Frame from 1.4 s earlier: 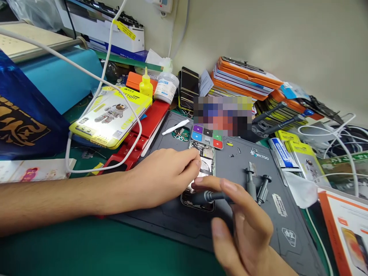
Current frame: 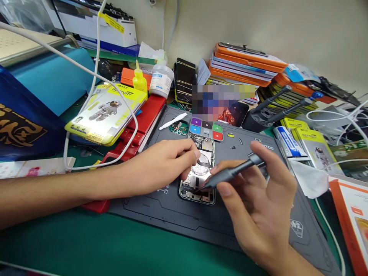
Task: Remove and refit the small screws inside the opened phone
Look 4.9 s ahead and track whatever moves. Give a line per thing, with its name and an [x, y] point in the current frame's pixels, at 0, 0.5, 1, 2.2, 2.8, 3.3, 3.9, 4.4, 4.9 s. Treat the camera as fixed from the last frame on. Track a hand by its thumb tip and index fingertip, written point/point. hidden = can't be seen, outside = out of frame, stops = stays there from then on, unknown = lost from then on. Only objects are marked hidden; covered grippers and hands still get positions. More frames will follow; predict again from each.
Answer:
grey precision screwdriver: [229, 174] [212, 188] [208, 192] [206, 196] [237, 171] [212, 187] [207, 194] [222, 176] [250, 169]
left hand: [200, 153]/[190, 171] [198, 158]/[184, 173] [197, 159]/[184, 173] [197, 160]/[186, 174] [204, 175]/[206, 181] [203, 166]/[198, 179] [201, 166]/[202, 175] [203, 170]/[204, 176] [203, 172]/[201, 179]
right hand: [224, 183]/[256, 144] [206, 200]/[224, 170] [204, 199]/[220, 177] [219, 206]/[221, 183] [224, 180]/[267, 140] [210, 199]/[227, 169] [214, 206]/[221, 184] [215, 187]/[241, 149] [232, 180]/[277, 141]

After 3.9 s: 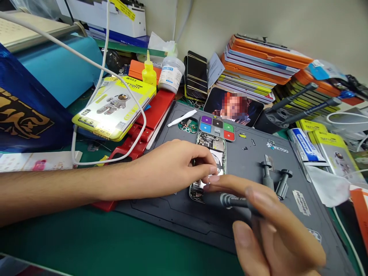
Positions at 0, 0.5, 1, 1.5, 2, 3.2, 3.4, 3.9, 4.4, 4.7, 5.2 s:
grey precision screwdriver: [225, 200] [242, 182] [277, 176] [241, 190] [234, 201] [293, 188] [273, 196] [259, 198] [269, 207] [264, 207] [265, 194]
left hand: [215, 169]/[215, 178] [217, 173]/[218, 180] [216, 175]/[213, 182] [219, 161]/[202, 176] [218, 160]/[200, 176] [222, 177]/[214, 186] [222, 173]/[213, 185] [221, 169]/[210, 184] [220, 168]/[210, 184] [219, 169]/[209, 184] [219, 174]/[208, 184]
right hand: [229, 213]/[252, 195] [231, 192]/[271, 154] [251, 186]/[318, 146] [228, 206]/[270, 174] [231, 209]/[263, 189] [270, 195]/[354, 166] [255, 204]/[316, 179] [247, 208]/[282, 177] [248, 210]/[269, 188] [255, 214]/[260, 188] [248, 194]/[271, 169]

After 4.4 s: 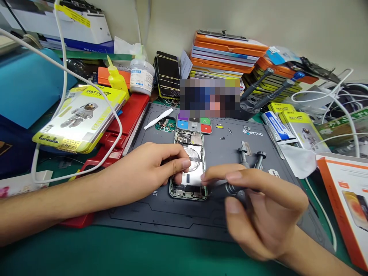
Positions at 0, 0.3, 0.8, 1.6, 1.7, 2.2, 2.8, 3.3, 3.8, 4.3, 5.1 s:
grey precision screwdriver: [230, 188] [227, 189] [227, 176] [228, 184] [227, 185] [222, 192] [225, 191] [237, 178] [215, 181] [208, 188] [237, 160]
left hand: [193, 160]/[187, 176] [192, 161]/[186, 177] [193, 165]/[185, 177] [193, 176]/[190, 181] [193, 176]/[189, 181] [194, 167]/[188, 179] [193, 166]/[187, 179] [193, 161]/[184, 178] [190, 155]/[179, 173] [188, 157]/[177, 173] [194, 180]/[196, 185]
right hand: [221, 194]/[219, 170] [226, 197]/[213, 172] [218, 179]/[224, 152] [220, 185]/[219, 168] [219, 186]/[220, 170] [214, 193]/[209, 190] [215, 201]/[213, 175] [228, 182]/[251, 145] [205, 185]/[223, 147] [195, 190]/[180, 178] [227, 161]/[257, 134]

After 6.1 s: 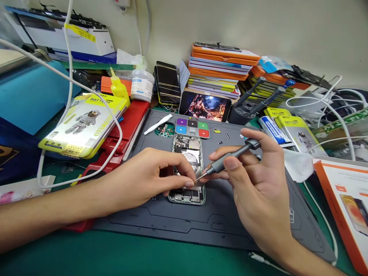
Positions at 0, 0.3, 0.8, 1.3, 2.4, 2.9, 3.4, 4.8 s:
grey precision screwdriver: [228, 159] [226, 160] [221, 162] [220, 161] [222, 185] [214, 167] [216, 179] [193, 193]
left hand: [194, 182]/[194, 187] [194, 184]/[195, 188] [195, 189]/[196, 195] [195, 189]/[195, 195] [193, 158]/[189, 158] [192, 146]/[188, 159] [189, 144]/[187, 159] [193, 157]/[191, 161]
right hand: [227, 153]/[243, 133] [224, 153]/[238, 132] [222, 152]/[230, 131] [221, 151]/[226, 129] [205, 191]/[236, 157] [214, 170]/[229, 133] [206, 185]/[236, 149] [207, 199]/[192, 169]

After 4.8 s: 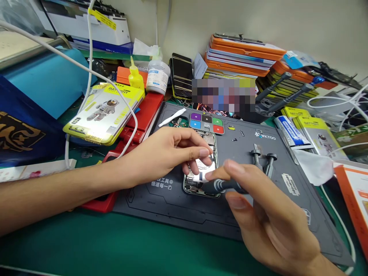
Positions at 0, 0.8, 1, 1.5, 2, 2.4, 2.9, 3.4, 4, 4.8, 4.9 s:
grey precision screwdriver: [220, 186] [223, 187] [224, 188] [225, 189] [224, 187] [224, 187] [224, 188] [225, 187] [255, 177] [262, 156] [261, 157]
left hand: [214, 151]/[212, 155] [225, 154]/[213, 159] [226, 157]/[214, 162] [226, 159]/[214, 164] [224, 160]/[215, 165] [217, 161]/[214, 165] [216, 159]/[213, 162] [217, 160]/[214, 163] [217, 158]/[215, 161] [216, 166]/[216, 171] [216, 166]/[216, 172]
right hand: [229, 193]/[227, 160] [224, 196]/[222, 168] [221, 192]/[222, 168] [221, 194]/[221, 175] [220, 194]/[228, 168] [221, 196]/[228, 167] [217, 196]/[223, 169] [217, 197]/[230, 167] [234, 186]/[289, 144] [253, 162]/[296, 122] [251, 162]/[292, 123]

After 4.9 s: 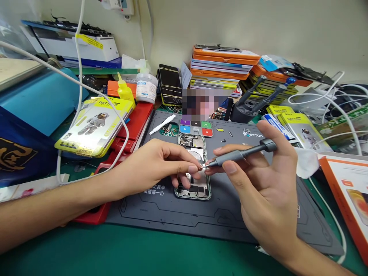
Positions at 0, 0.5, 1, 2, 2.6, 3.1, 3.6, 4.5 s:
grey precision screwdriver: [238, 156] [237, 154] [235, 153] [237, 153] [234, 153] [233, 153] [230, 154] [228, 155]
left hand: [201, 168]/[202, 174] [202, 169]/[205, 172] [200, 173]/[204, 175] [200, 171]/[204, 172] [199, 173]/[205, 173] [200, 174]/[204, 175] stops
right hand: [231, 162]/[259, 124] [234, 156]/[254, 123] [233, 156]/[250, 123] [232, 154]/[255, 124] [231, 154]/[249, 123] [230, 152]/[247, 124] [228, 151]/[242, 127] [226, 151]/[236, 128]

